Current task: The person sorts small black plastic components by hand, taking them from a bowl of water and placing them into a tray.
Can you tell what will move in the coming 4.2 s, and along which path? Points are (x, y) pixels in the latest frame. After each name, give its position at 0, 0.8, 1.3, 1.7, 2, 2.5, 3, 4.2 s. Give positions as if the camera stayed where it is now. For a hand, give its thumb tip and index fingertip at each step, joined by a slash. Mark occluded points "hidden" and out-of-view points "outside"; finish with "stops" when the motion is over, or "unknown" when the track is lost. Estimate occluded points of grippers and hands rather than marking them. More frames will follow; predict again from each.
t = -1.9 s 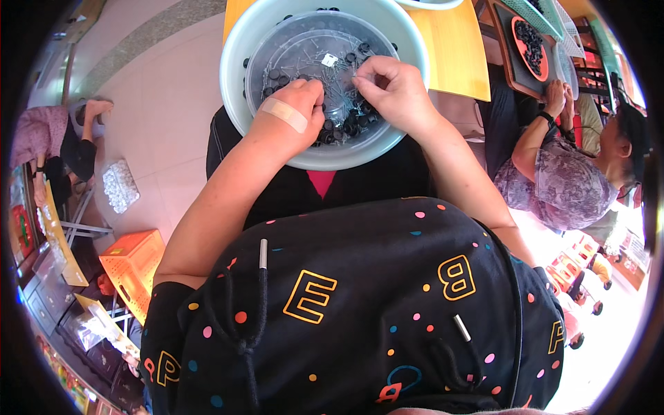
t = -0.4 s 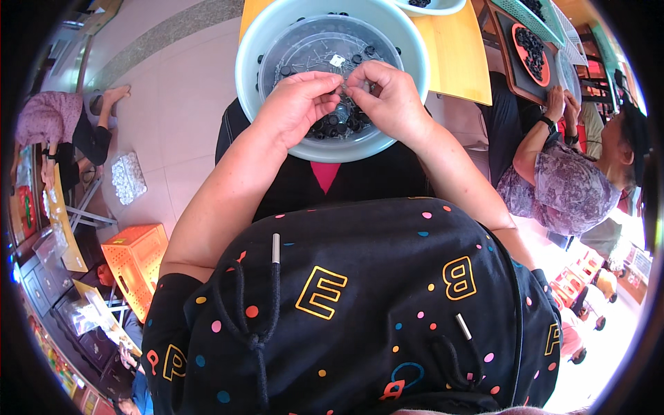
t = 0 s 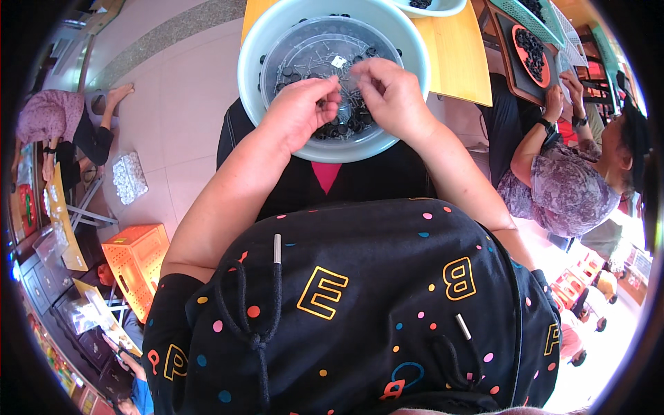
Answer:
small black plastic component: hidden (338, 87) (331, 86) (339, 91) (340, 97) (352, 86) (363, 77) (349, 75)
left hand: (338, 81)/(344, 86) (344, 89)/(349, 70) (336, 89)/(343, 76) (341, 95)/(347, 73) (345, 99)/(352, 79) (344, 80)/(351, 69) (339, 108)/(340, 96) (342, 78)/(346, 62)
right hand: (363, 79)/(360, 76) (365, 77)/(356, 69) (363, 75)/(358, 70) (354, 85)/(354, 83) (354, 93)/(355, 90) (355, 91)/(347, 74) (365, 81)/(356, 66) (360, 81)/(363, 70)

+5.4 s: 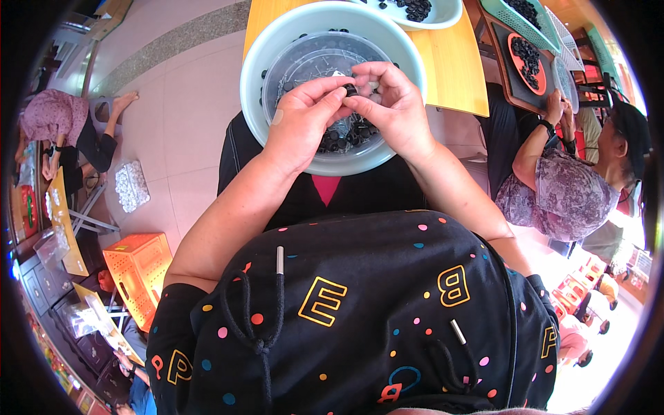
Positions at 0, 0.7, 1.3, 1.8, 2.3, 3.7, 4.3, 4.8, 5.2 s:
small black plastic component: (350, 90) (350, 92) (343, 98) (340, 108) hidden hidden hidden hidden hidden
left hand: (343, 87)/(356, 77) (346, 91)/(360, 81) (348, 105)/(354, 82) (340, 116)/(345, 87) (320, 105)/(322, 97) (334, 110)/(330, 106) (340, 102)/(345, 91) stops
right hand: (354, 95)/(360, 72) (352, 102)/(345, 84) (354, 95)/(344, 95) (347, 106)/(342, 104) (383, 20)/(382, 21) (358, 98)/(359, 96) (356, 102)/(355, 99) (353, 99)/(353, 97) (353, 99)/(351, 93)

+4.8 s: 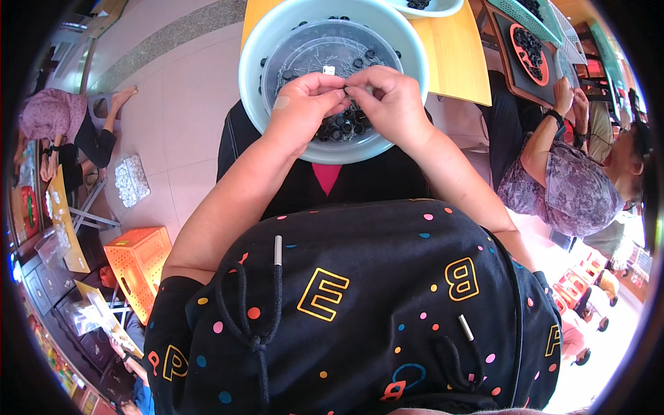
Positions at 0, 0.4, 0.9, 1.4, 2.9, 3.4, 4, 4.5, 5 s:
small black plastic component: (344, 90) (346, 88) (364, 79) (374, 70) (350, 83) (351, 85) (356, 85) (358, 86) (348, 93)
left hand: (345, 89)/(349, 81) (345, 84)/(352, 78) (354, 101)/(358, 95) (349, 118)/(352, 109) (335, 73)/(346, 73) (339, 74)/(353, 74) (346, 73)/(359, 76) (350, 77)/(364, 80) (339, 84)/(355, 88)
right hand: (356, 86)/(357, 84) (357, 86)/(355, 80) (365, 84)/(363, 70) (373, 73)/(371, 64) (358, 89)/(364, 78) (351, 93)/(359, 73) (354, 93)/(345, 70) (355, 94)/(345, 73) (346, 103)/(338, 84)

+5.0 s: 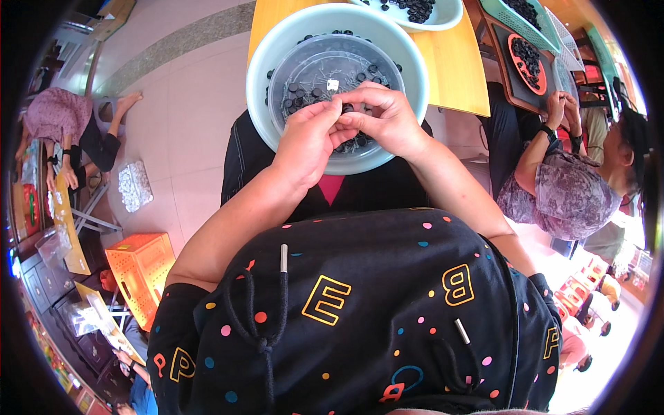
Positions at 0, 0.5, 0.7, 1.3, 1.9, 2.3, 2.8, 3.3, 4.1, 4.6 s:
small black plastic component: hidden hidden hidden hidden hidden hidden (342, 106) (356, 111) (362, 99) (366, 92)
left hand: (339, 98)/(355, 103) (328, 105)/(339, 99) (334, 114)/(336, 106) (345, 132)/(341, 122) (362, 128)/(358, 118) (356, 133)/(353, 124) (336, 102)/(343, 97) (347, 105)/(358, 103) (345, 99)/(356, 104) (337, 142)/(337, 133)
right hand: (346, 117)/(339, 98) (364, 81)/(361, 83) outside (378, 115)/(376, 113) (386, 94)/(377, 86) (382, 98)/(374, 95) (373, 93)/(367, 90) (366, 98)/(366, 101) (360, 112)/(355, 95) (370, 100)/(367, 87)

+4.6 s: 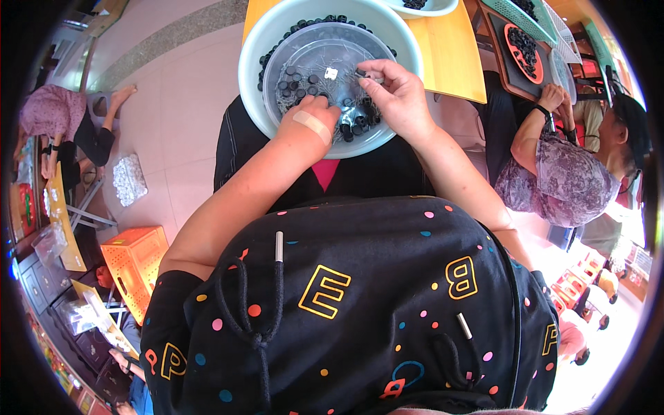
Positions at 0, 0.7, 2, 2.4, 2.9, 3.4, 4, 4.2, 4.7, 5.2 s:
small black plastic component: (361, 73) (352, 82) (343, 84) (344, 81) (346, 77) (350, 77) (343, 86) (340, 90) (335, 97) (339, 87)
left hand: (332, 125)/(332, 116) (332, 80)/(341, 72) (332, 76)/(345, 69) (333, 74)/(346, 68) (333, 73)/(345, 66) (338, 77)/(350, 67) (344, 93)/(349, 84) (339, 95)/(342, 84) (336, 105)/(336, 82) (339, 94)/(343, 69)
right hand: (365, 81)/(362, 67) (356, 88)/(354, 75) (350, 93)/(354, 80) (353, 84)/(357, 77) (354, 83)/(354, 65) (355, 81)/(349, 61) (348, 89)/(340, 89) (345, 91)/(341, 93) (339, 96)/(336, 94) (342, 96)/(339, 77)

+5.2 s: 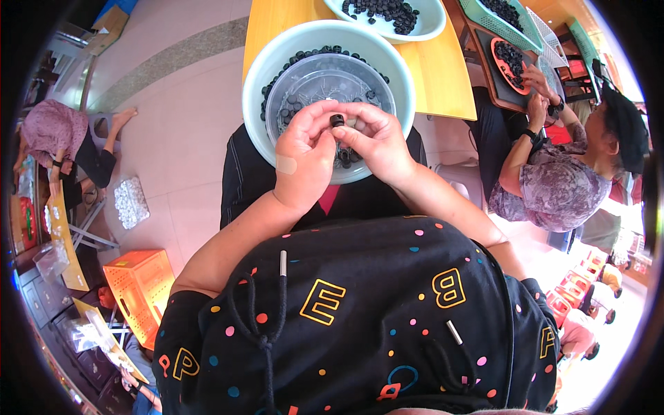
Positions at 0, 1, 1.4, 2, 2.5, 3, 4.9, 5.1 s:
small black plastic component: (337, 120) (351, 122) (346, 119) (345, 123) (343, 125) (339, 128) hidden hidden
left hand: (337, 127)/(340, 103) (340, 122)/(349, 108) (335, 120)/(345, 105) (337, 126)/(347, 111) (337, 126)/(346, 115) (338, 136)/(344, 114) (292, 120)/(288, 117) (290, 118)/(283, 112)
right hand: (340, 129)/(337, 110) (356, 131)/(362, 115) (353, 129)/(359, 117) (348, 130)/(356, 112) (344, 134)/(342, 117) (342, 133)/(338, 123) (346, 135)/(344, 131) (350, 126)/(352, 123)

